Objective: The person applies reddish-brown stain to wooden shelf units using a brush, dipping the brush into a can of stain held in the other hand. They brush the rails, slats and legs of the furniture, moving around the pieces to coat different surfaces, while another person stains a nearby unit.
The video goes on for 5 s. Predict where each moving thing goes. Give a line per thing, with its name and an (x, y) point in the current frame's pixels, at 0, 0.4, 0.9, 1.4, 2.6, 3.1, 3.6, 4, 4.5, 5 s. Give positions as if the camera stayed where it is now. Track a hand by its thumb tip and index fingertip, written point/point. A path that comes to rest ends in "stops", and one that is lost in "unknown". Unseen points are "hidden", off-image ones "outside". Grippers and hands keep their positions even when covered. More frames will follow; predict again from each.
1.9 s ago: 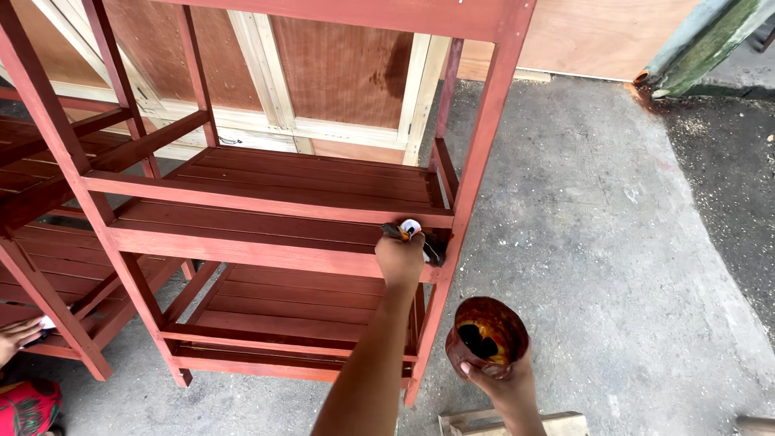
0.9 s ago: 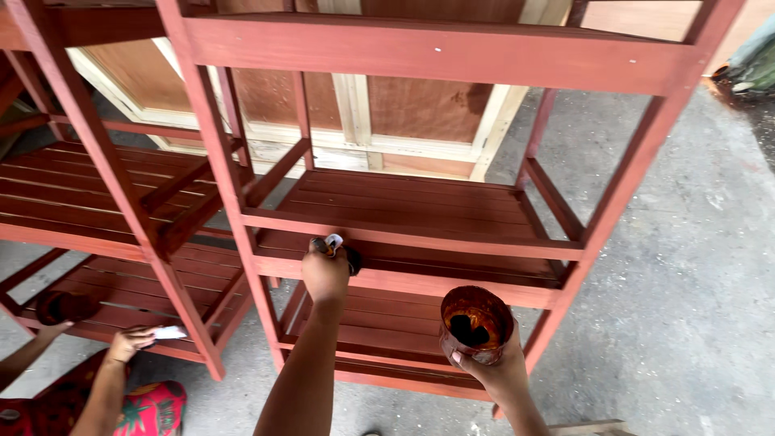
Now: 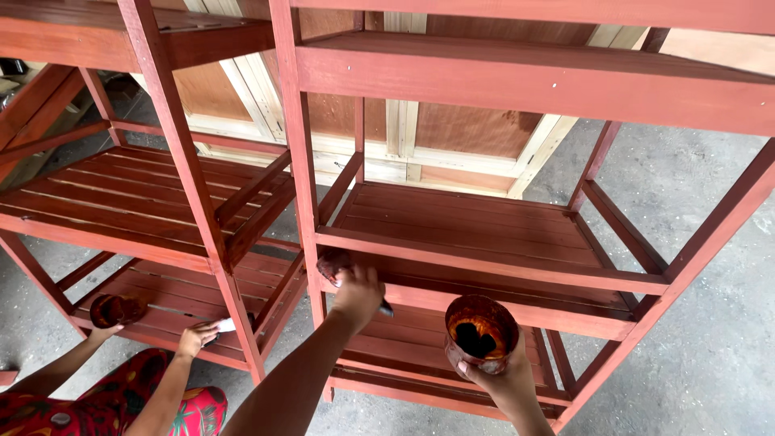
paintbrush with yellow handle wrapped in white cloth: (349, 280) (344, 282) (347, 274) (336, 252) (344, 252) (437, 273) (583, 294) (624, 305) (528, 290) (386, 275)
stain-covered can: (481, 335) (464, 330) (457, 331) (465, 333) (491, 348) (549, 354) (641, 369) (682, 392) (627, 378) (561, 370)
left hand: (366, 293)/(364, 286) (369, 291)/(364, 286) (369, 272)/(363, 264) (336, 257)/(334, 242) (344, 251)/(338, 257) (434, 270)/(438, 270) (578, 294)/(583, 295) (626, 308)/(628, 304) (527, 288)/(531, 285) (383, 271)/(389, 263)
right hand: (461, 362)/(495, 318) (446, 360)/(477, 313) (441, 362)/(467, 313) (449, 364)/(476, 317) (471, 378)/(500, 336) (530, 382)/(559, 340) (627, 400)/(651, 359) (663, 420)/(691, 380) (608, 406)/(634, 365) (544, 400)/(571, 356)

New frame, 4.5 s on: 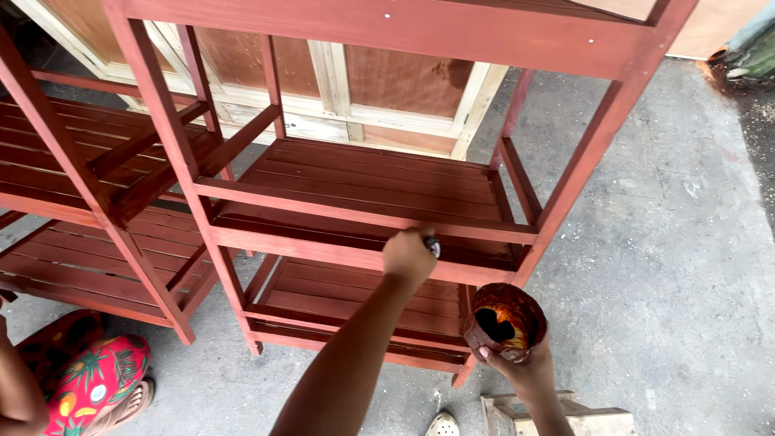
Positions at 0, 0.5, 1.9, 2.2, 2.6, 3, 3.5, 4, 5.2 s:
paintbrush with yellow handle wrapped in white cloth: (430, 245) (287, 230) (474, 289) (480, 284) (453, 242) (464, 218) (510, 148) (519, 136) (496, 198)
stain-covered can: (505, 323) (448, 318) (492, 324) (510, 313) (552, 302) (573, 292) (594, 284) (597, 291) (576, 302)
left hand: (428, 242)/(434, 239) (284, 225)/(290, 217) (485, 296)/(480, 282) (491, 285)/(487, 272) (455, 236)/(450, 229) (459, 207)/(458, 203) (499, 140)/(497, 142) (513, 125)/(511, 127) (506, 189)/(497, 189)
right hand: (484, 349)/(514, 312) (428, 345)/(459, 305) (462, 347)/(503, 300) (481, 334)/(526, 289) (528, 327)/(567, 289) (542, 314)/(583, 284) (557, 303)/(603, 278) (561, 311)/(607, 284) (544, 321)/(588, 294)

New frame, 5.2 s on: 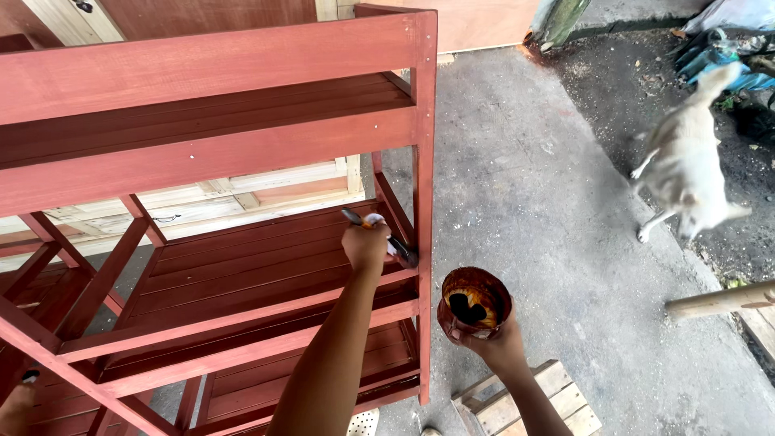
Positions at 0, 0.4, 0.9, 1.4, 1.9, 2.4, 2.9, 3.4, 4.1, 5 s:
paintbrush with yellow handle wrapped in white cloth: (383, 237) (380, 243) (394, 243) (373, 248) (250, 275) (114, 305) (207, 305) (125, 302) (277, 268) (401, 239)
stain-covered can: (473, 305) (464, 306) (464, 308) (455, 306) (362, 314) (300, 325) (323, 328) (347, 327) (395, 334) (461, 334)
left hand: (388, 227)/(381, 229) (385, 231)/(382, 231) (399, 230)/(395, 235) (378, 243)/(371, 236) (253, 266)/(248, 265) (118, 307)/(117, 302) (209, 298)/(203, 307) (126, 300)/(121, 303) (278, 255)/(275, 273) (407, 232)/(402, 236)
right hand: (455, 333)/(481, 294) (446, 335)/(475, 293) (445, 336)/(469, 298) (438, 332)/(465, 297) (351, 346)/(371, 295) (290, 362)/(308, 302) (315, 362)/(330, 308) (338, 361)/(354, 308) (385, 365)/(401, 317) (449, 364)/(465, 327)

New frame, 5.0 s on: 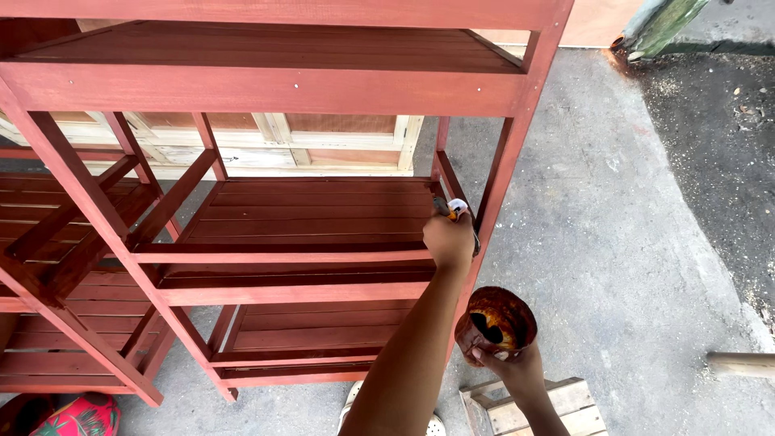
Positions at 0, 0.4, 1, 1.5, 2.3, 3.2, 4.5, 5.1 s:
paintbrush with yellow handle wrapped in white cloth: (458, 218) (423, 220) (263, 225) (193, 250) (160, 199) (135, 166) (147, 192) (187, 253)
stain-covered can: (496, 326) (485, 321) (396, 300) (335, 282) (336, 251) (293, 238) (328, 262) (322, 264)
left hand: (466, 212)/(458, 216) (426, 221)/(417, 217) (262, 221)/(260, 218) (209, 257)/(218, 240) (180, 208)/(181, 193) (159, 190)/(155, 176) (157, 192)/(157, 191) (205, 247)/(211, 236)
right hand: (479, 351)/(501, 320) (469, 349)/(487, 315) (382, 330)/(403, 283) (322, 313)/(341, 269) (327, 283)/(343, 235) (280, 271)/(297, 217) (318, 295)/(334, 244) (311, 298)/(326, 243)

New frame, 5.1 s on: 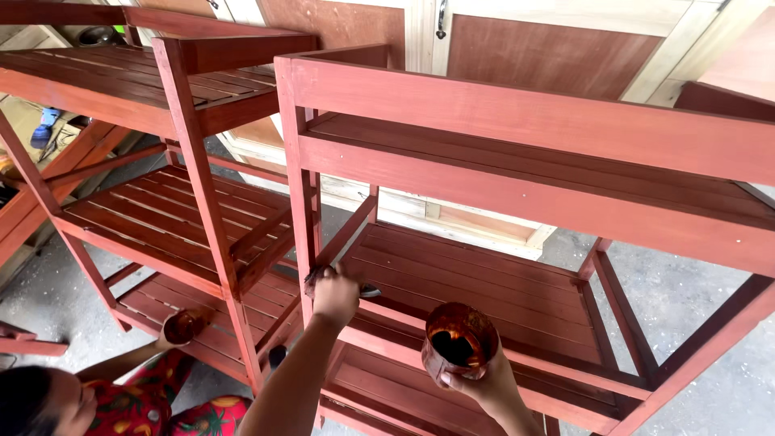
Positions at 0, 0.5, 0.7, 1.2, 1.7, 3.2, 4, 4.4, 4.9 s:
paintbrush with yellow handle wrapped in white cloth: (337, 286) (336, 239) (335, 205) (328, 253) (326, 257) (581, 341) outside outside outside
stain-covered can: (460, 343) (465, 327) (457, 321) (455, 337) (480, 365) outside outside outside outside
left hand: (352, 284)/(358, 276) (351, 247)/(351, 243) (351, 221)/(349, 215) (346, 269)/(343, 262) (330, 265)/(324, 263) (601, 340)/(587, 334) outside outside outside
right hand: (444, 376)/(467, 320) (450, 360)/(472, 314) (442, 354)/(464, 303) (441, 370)/(463, 319) (464, 397)/(487, 348) outside outside outside outside

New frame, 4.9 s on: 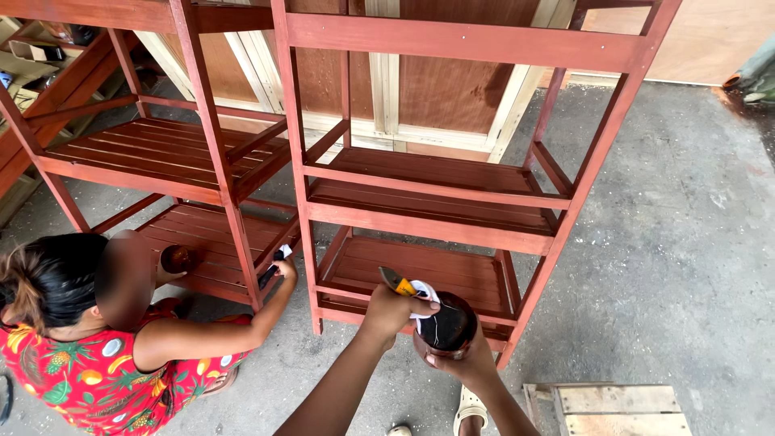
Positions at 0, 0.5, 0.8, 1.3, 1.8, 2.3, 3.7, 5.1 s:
paintbrush with yellow handle wrapped in white cloth: (425, 303) (439, 320) (423, 330) (440, 389) (479, 421) (519, 377) (639, 38) (630, 57)
stain-covered can: (444, 332) (457, 356) (464, 379) (492, 427) outside (575, 403) (610, 271) (607, 313)
left hand: (435, 308)/(430, 297) (445, 332)/(440, 320) (428, 324)/(427, 312) (440, 386)/(439, 377) (483, 424)/(484, 412) (525, 383)/(524, 366) (632, 54)/(652, 39) (620, 70)/(637, 46)
right hand: (430, 359)/(452, 309) (438, 385)/(466, 334) (440, 404)/(471, 353) outside/(498, 401) outside/(545, 431) (545, 424)/(580, 379) (583, 281)/(627, 264) (581, 321)/(624, 305)

